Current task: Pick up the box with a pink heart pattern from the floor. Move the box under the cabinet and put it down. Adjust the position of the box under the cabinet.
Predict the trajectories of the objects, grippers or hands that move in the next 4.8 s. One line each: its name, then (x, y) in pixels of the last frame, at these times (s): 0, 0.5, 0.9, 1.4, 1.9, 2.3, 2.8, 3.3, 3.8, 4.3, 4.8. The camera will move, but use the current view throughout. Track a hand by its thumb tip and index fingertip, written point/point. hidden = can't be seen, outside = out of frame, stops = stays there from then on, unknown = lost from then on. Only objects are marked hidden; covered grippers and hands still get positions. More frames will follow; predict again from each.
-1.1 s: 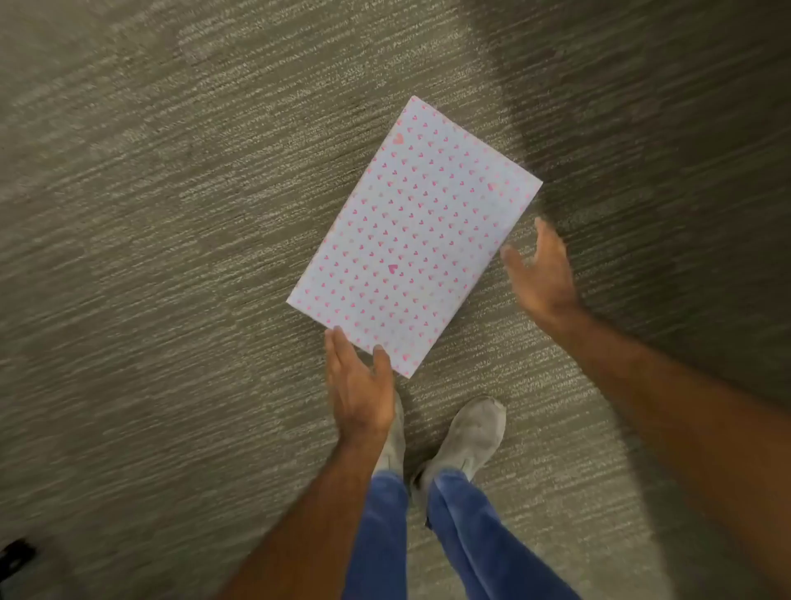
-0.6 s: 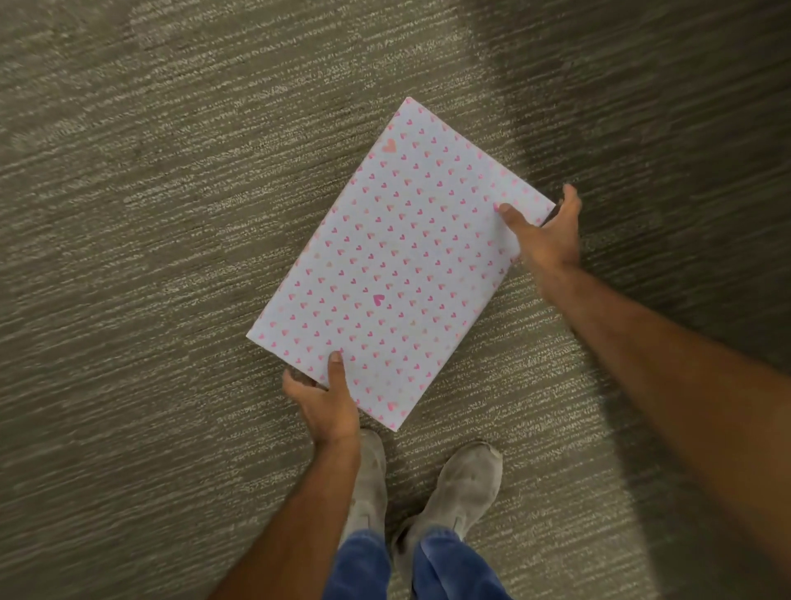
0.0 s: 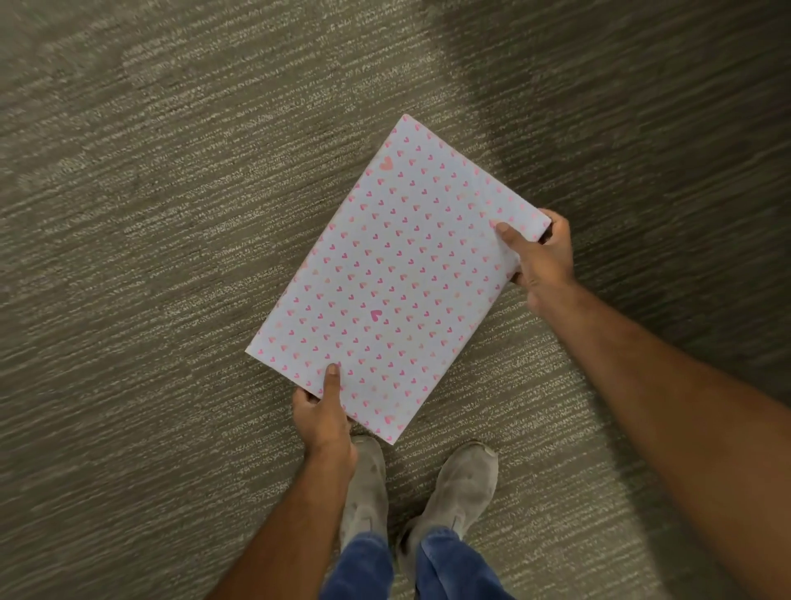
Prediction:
box with pink heart pattern: (398, 280) (563, 255) (767, 155) outside outside outside outside outside outside outside outside
left hand: (338, 367)/(326, 369) (441, 344)/(418, 337) (587, 214)/(562, 224) (695, 91)/(648, 111) (719, 57)/(670, 77) (742, 36)/(694, 55) (765, 12)/(710, 33) (767, 13)/(716, 28) (760, 19)/(707, 35) (766, 36)/(689, 46) outside
right hand: (499, 227)/(534, 216) (721, 208)/(757, 203) outside outside outside outside outside outside outside outside outside

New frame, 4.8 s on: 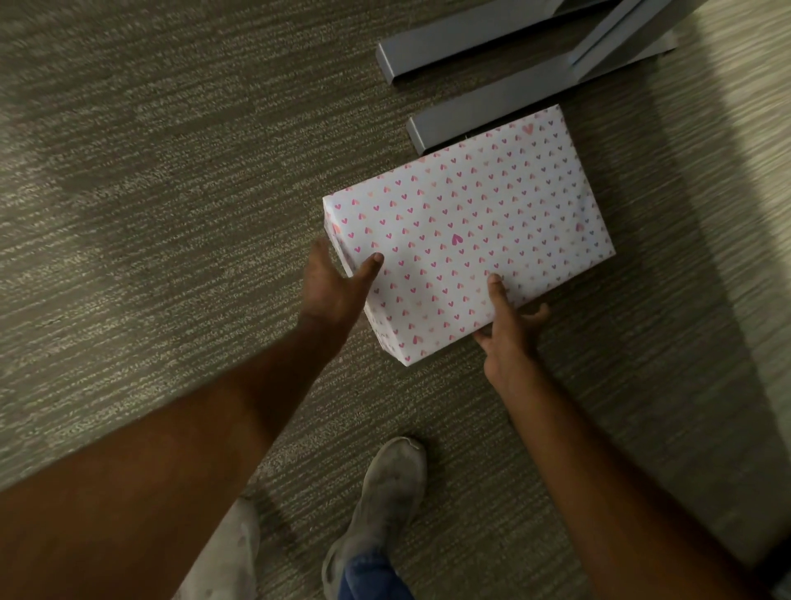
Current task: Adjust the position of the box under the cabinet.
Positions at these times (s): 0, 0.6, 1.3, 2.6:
box with pink heart pattern: (470, 233) (469, 235) (506, 214) (510, 192)
left hand: (376, 252)/(326, 234) (376, 247)/(340, 209) (410, 231)/(374, 190) (420, 227)/(376, 181)
right hand: (488, 280)/(537, 301) (478, 281)/(489, 296) (514, 263)/(531, 274) (532, 248)/(565, 267)

